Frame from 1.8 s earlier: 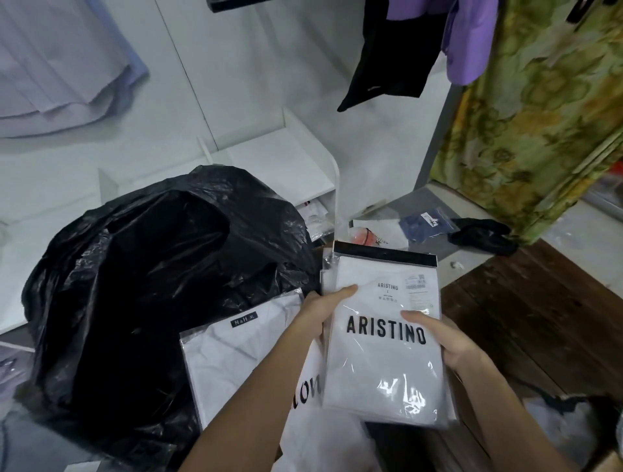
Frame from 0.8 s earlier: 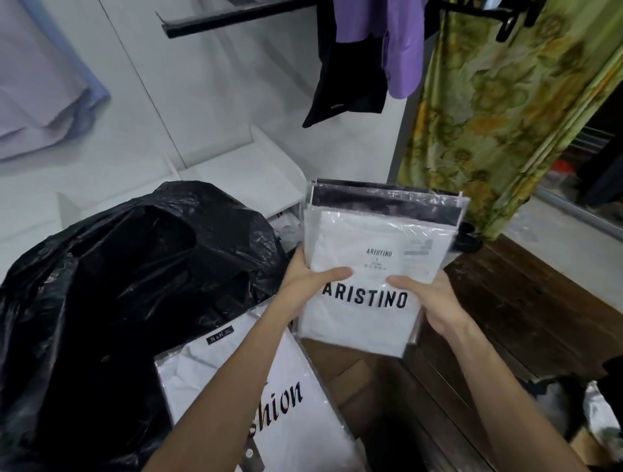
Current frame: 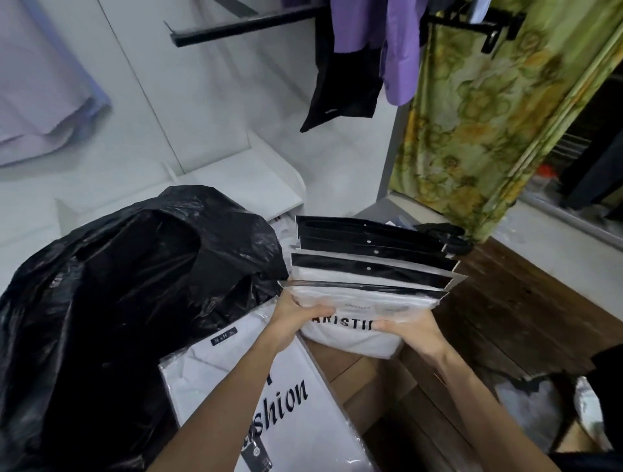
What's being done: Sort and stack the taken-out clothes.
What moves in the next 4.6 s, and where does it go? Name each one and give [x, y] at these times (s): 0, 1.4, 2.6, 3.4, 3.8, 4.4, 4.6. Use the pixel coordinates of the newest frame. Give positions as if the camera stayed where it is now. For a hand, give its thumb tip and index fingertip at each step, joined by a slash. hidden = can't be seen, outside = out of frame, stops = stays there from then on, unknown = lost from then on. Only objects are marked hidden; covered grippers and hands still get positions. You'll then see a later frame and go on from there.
stack of wrapped white Aristino shirts: [365, 287] [238, 175] stops
stack of wrapped white NH Fashion shirts: [270, 404] hidden [261, 406] [272, 428] [292, 405] [253, 313] [268, 331]
left hand: [335, 314]/[320, 300] [235, 174]/[201, 171] [208, 355]/[185, 343] [241, 387]/[215, 372] [256, 365]/[224, 362] [242, 360]/[228, 347] [261, 395]/[241, 376]
right hand: [373, 328]/[374, 306] [243, 172]/[247, 153] [274, 338]/[285, 328] [280, 379]/[293, 372] [295, 356]/[303, 344] [291, 333]/[291, 305] [308, 353]/[303, 328]

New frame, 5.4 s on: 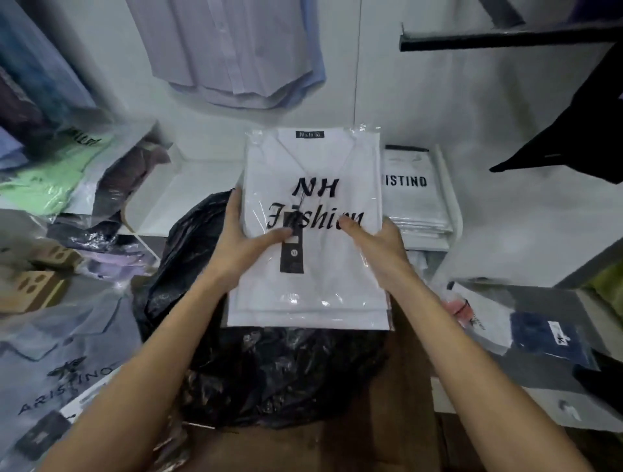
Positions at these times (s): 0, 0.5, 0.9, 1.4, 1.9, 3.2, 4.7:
stack of wrapped white NH Fashion shirts: [310, 229] [286, 161] [291, 189] [286, 182] [291, 182] stops
stack of wrapped Aristino polos, blue-grey on top: [50, 405] [50, 405] [50, 405] [50, 405] [50, 405] [11, 438] [25, 403]
left hand: [292, 233]/[247, 188] [272, 160]/[244, 131] [277, 187]/[258, 163] [268, 178]/[258, 165] [122, 284]/[115, 273] [13, 421]/[42, 419] [20, 379]/[62, 379]
right hand: [337, 215]/[355, 217] [291, 145]/[330, 150] [293, 177]/[330, 168] [277, 176]/[288, 166] [153, 299]/[154, 297] [42, 365]/[99, 354] [73, 355]/[99, 346]

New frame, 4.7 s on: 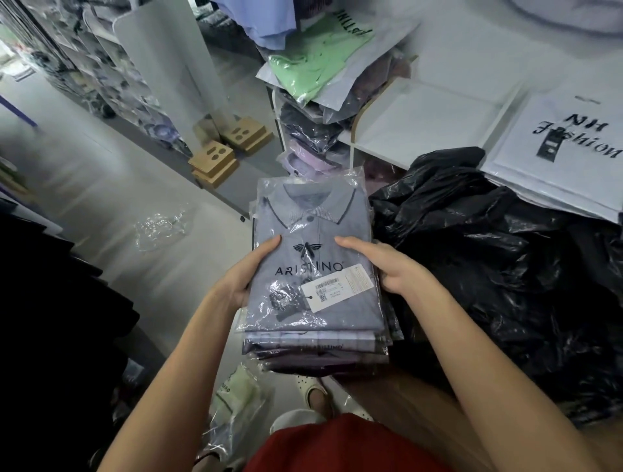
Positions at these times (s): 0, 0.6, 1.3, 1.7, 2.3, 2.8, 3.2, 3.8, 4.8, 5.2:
stack of wrapped Aristino polos, blue-grey on top: [313, 272] [369, 270] [363, 269] [537, 193] [563, 277] [515, 89] [436, 93] [427, 101] [423, 110] [423, 110]
black plastic bag: [516, 277] [516, 277] [516, 277] [516, 277] [516, 277] [516, 277] [516, 277] [516, 277] [514, 280] [521, 292]
left hand: [288, 243]/[297, 256] [343, 232]/[331, 256] [336, 235]/[337, 249] [449, 222]/[444, 193] [511, 299]/[498, 261] [485, 57]/[473, 77] [432, 68]/[412, 58] [422, 88]/[412, 78] [307, 257]/[281, 240] [307, 259]/[282, 259]
right hand: [333, 245]/[336, 244] [384, 246]/[385, 250] [386, 243]/[376, 251] [543, 265]/[558, 222] [564, 330]/[579, 304] [562, 58]/[551, 84] [483, 63]/[497, 91] [460, 89]/[466, 116] [456, 308]/[466, 299] [461, 309]/[467, 278]

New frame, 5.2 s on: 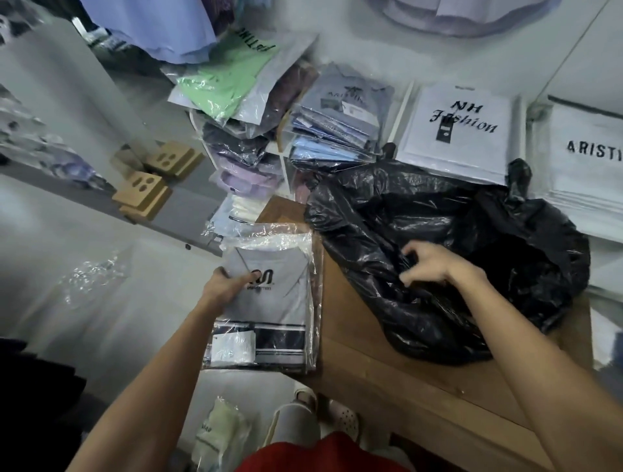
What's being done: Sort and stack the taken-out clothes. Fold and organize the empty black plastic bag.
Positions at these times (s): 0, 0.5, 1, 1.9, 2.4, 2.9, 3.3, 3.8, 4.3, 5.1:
stack of wrapped polos, grey striped on top: [265, 302] [270, 305] [276, 235] [338, 87] [350, 96] [346, 87] [345, 79] [342, 70] [358, 78] [358, 78]
black plastic bag: [448, 258] [382, 171] [382, 171] [382, 171] [382, 171] [382, 171] [382, 171] [382, 171] [432, 204] [450, 281]
left hand: [259, 273]/[235, 279] [255, 265]/[234, 286] [258, 276]/[252, 255] [322, 78]/[302, 36] [338, 74]/[318, 80] [302, 93]/[282, 125] [310, 100]/[291, 125] [307, 97]/[298, 119] [344, 192]/[331, 169] [270, 215]/[284, 179]
right hand: [405, 285]/[405, 256] [299, 278]/[317, 292] [296, 269]/[309, 237] [349, 74]/[364, 85] [369, 77]/[381, 100] [364, 78]/[359, 94] [360, 76]/[361, 94] [350, 81]/[368, 90] [447, 131]/[449, 130] [518, 314]/[515, 308]

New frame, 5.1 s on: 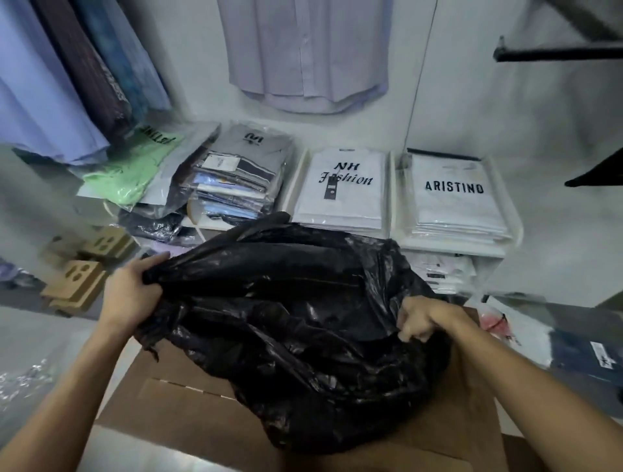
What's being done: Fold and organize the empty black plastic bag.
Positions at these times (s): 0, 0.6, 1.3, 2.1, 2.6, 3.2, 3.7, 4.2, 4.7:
black plastic bag: [302, 326] [304, 344] [290, 332] [303, 311] [275, 262] [253, 282] [285, 305] [306, 305] [285, 287]
left hand: [152, 292]/[166, 256] [200, 287]/[209, 264] [352, 289]/[375, 267] [271, 218]/[269, 224] [235, 81]/[265, 104] [236, 111]/[231, 117] [199, 198]/[200, 193] [322, 190]/[313, 190] [337, 172]/[339, 130]
right hand: [406, 339]/[408, 334] [381, 324]/[380, 322] [388, 275]/[403, 261] [402, 274]/[424, 277] [372, 300]/[377, 283] [333, 265]/[334, 271] [405, 233]/[390, 233] [412, 232]/[397, 229] [336, 253]/[350, 221]

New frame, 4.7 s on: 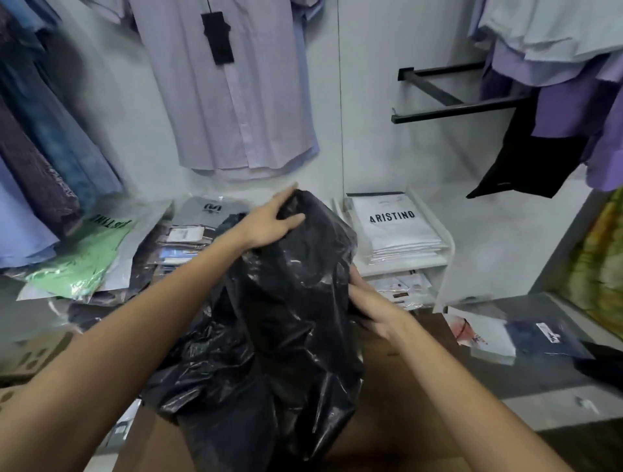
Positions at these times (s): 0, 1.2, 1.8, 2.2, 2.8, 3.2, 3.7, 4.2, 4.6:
black plastic bag: [273, 336] [245, 309] [238, 295] [252, 299] [254, 299] [262, 303] [270, 284] [281, 297] [283, 278]
left hand: [302, 217]/[296, 185] [277, 224]/[288, 218] unknown
right hand: [318, 283]/[323, 254] [299, 289]/[324, 257] [258, 299]/[273, 275] [323, 265]/[320, 269] [294, 276]/[300, 287] [330, 250]/[339, 251] [359, 244]/[347, 244] [334, 235]/[332, 222] [398, 226]/[397, 218]

